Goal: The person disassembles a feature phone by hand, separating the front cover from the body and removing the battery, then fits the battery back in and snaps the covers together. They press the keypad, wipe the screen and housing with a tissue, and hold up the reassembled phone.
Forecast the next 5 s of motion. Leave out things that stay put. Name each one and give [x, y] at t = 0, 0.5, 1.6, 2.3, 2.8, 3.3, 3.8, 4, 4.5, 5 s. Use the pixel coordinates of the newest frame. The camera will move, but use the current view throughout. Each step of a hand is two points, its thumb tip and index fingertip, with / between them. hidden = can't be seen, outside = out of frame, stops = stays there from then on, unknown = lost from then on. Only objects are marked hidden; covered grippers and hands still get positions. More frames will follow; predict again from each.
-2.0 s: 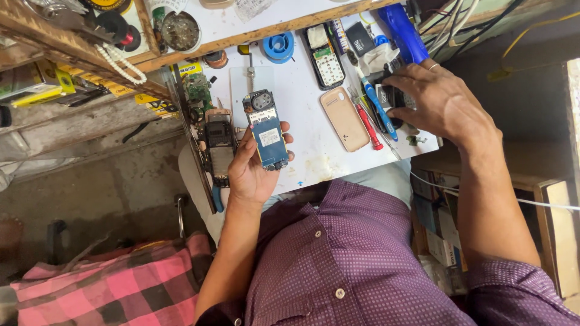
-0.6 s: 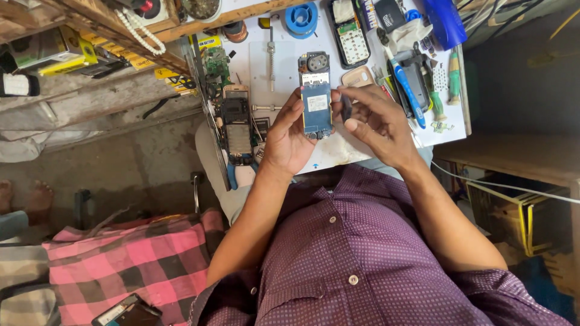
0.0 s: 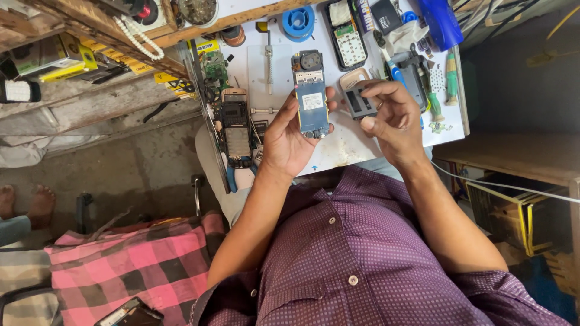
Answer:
feature phone circuit board with screen: [312, 94] [321, 99] [332, 106] [325, 103] stops
black and silver phone battery: [360, 102] [377, 86] [344, 102] [327, 100] [327, 108] [327, 110] [327, 113] [328, 114] stops
left hand: [292, 103]/[313, 83] [300, 106]/[321, 89] [315, 110]/[333, 97] [304, 106]/[319, 98] [305, 106]/[324, 96] [306, 105]/[325, 94] [307, 105]/[324, 95] [307, 105]/[325, 95] [308, 107]/[325, 95] [312, 109]/[326, 98]
right hand: [363, 122]/[369, 94] [380, 104]/[394, 65] [344, 123]/[350, 81] [340, 123]/[331, 105] [340, 131]/[334, 116] [341, 132]/[334, 118] [341, 132]/[333, 119] [342, 132]/[334, 119] [340, 144]/[335, 122] [338, 140]/[337, 121]

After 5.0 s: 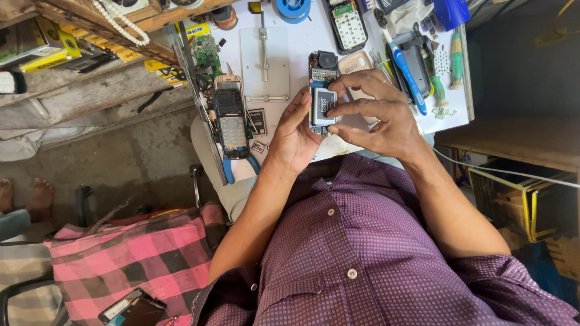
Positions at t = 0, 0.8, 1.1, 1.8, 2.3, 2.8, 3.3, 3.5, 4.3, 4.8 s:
left hand: [306, 98]/[321, 86] [325, 97]/[313, 80] [329, 98]/[313, 79] [327, 104]/[320, 78] [325, 108]/[319, 83] [322, 105]/[316, 86] stops
right hand: [333, 131]/[332, 110] [320, 130]/[327, 75] [328, 107]/[336, 76] [334, 105]/[341, 65] [335, 108]/[333, 80] [333, 106]/[334, 79] [338, 102]/[337, 93] stops

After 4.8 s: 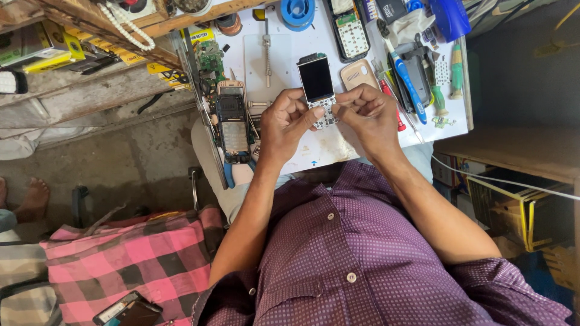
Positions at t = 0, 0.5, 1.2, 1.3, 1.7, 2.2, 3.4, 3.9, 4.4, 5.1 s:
right hand: [335, 108]/[337, 101] [336, 108]/[338, 101] [337, 107]/[339, 101] [337, 107]/[340, 101] [337, 107]/[339, 101] [337, 108]/[339, 103] [328, 105]/[332, 53] [328, 103]/[333, 52] [327, 101]/[333, 48] [328, 85]/[337, 52]

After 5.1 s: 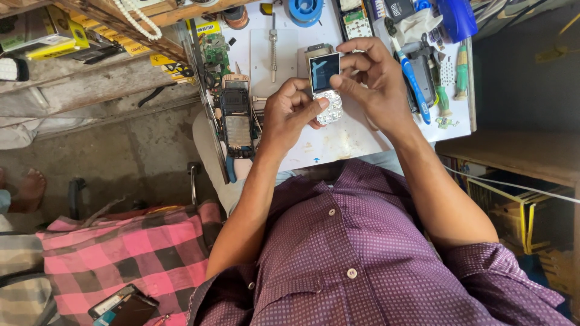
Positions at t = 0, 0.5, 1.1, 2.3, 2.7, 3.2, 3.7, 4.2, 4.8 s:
feature phone circuit board with screen: [324, 84] [324, 83] [324, 83] [325, 88] [324, 91] [326, 96] stops
left hand: [325, 100]/[320, 89] [326, 100]/[320, 88] [326, 100]/[320, 88] [325, 104]/[320, 89] [318, 108]/[316, 92] [322, 112]/[318, 97] [321, 113]/[319, 98] [321, 111]/[317, 96] [325, 113]/[320, 96]
right hand: [332, 82]/[341, 50] [334, 80]/[335, 47] [335, 73]/[334, 46] [340, 99]/[350, 87] [344, 122]/[348, 118] [345, 131]/[347, 125] [349, 133]/[341, 118] [348, 130]/[341, 114] [339, 114]/[340, 101]

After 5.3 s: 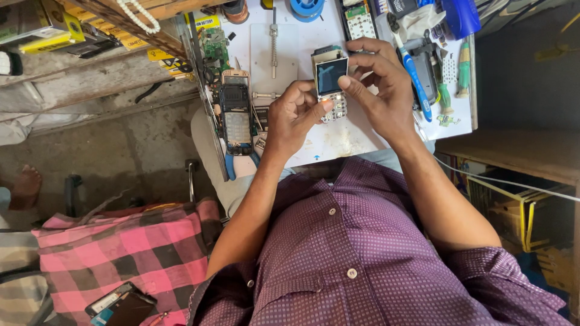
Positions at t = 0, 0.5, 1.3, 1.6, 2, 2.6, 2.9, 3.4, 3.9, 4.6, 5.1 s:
feature phone circuit board with screen: [331, 85] [330, 85] [328, 86] [327, 86] [328, 86] [325, 81] [326, 81] [331, 84] [333, 87] [312, 81] [315, 84]
black and silver phone battery: hidden hidden hidden hidden hidden hidden hidden hidden hidden [427, 58] [443, 49]
left hand: [330, 103]/[324, 88] [329, 103]/[323, 89] [329, 103]/[322, 90] [328, 103]/[322, 89] [329, 104]/[322, 90] [326, 101]/[320, 87] [327, 101]/[320, 84] [330, 108]/[321, 76] [329, 113]/[323, 78] [311, 100]/[304, 73] [315, 104]/[308, 79]
right hand: [341, 82]/[345, 64] [344, 77]/[344, 58] [344, 78]/[346, 53] [339, 84]/[347, 48] [340, 81]/[346, 48] [347, 82]/[337, 69] [348, 84]/[335, 75] [358, 77]/[339, 77] [349, 93]/[345, 80] [433, 58]/[432, 53] [452, 55]/[447, 47]

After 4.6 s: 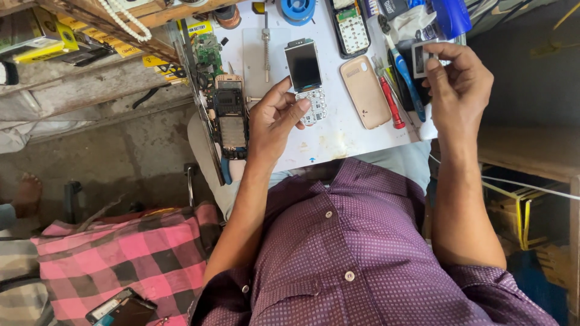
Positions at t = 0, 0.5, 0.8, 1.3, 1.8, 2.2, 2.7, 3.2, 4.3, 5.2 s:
feature phone circuit board with screen: [307, 82] [311, 86] [317, 86] [332, 86] [340, 90] [338, 91] [337, 92] [335, 93] [339, 99] [333, 109]
black and silver phone battery: [423, 59] [440, 50] [437, 44] stops
black plastic phone housing frame: [231, 124] [231, 124] [231, 124] [231, 124] [231, 124] [229, 120] [228, 117] [228, 118] [272, 103] [287, 117]
left hand: [307, 102]/[300, 74] [311, 106]/[304, 80] [314, 106]/[309, 81] [329, 115]/[320, 83] [314, 125]/[305, 88] [246, 120]/[203, 94] [246, 120]/[203, 89] [244, 117]/[199, 86] [221, 86]/[245, 54] [298, 96]/[282, 66]
right hand: [429, 59]/[428, 54] [448, 55]/[443, 48] [447, 50]/[446, 42] [336, 106]/[348, 78] [332, 106]/[350, 77] [331, 110]/[349, 79] [330, 113]/[345, 83] [328, 114]/[343, 85] [357, 103]/[341, 84] [352, 106]/[319, 96]

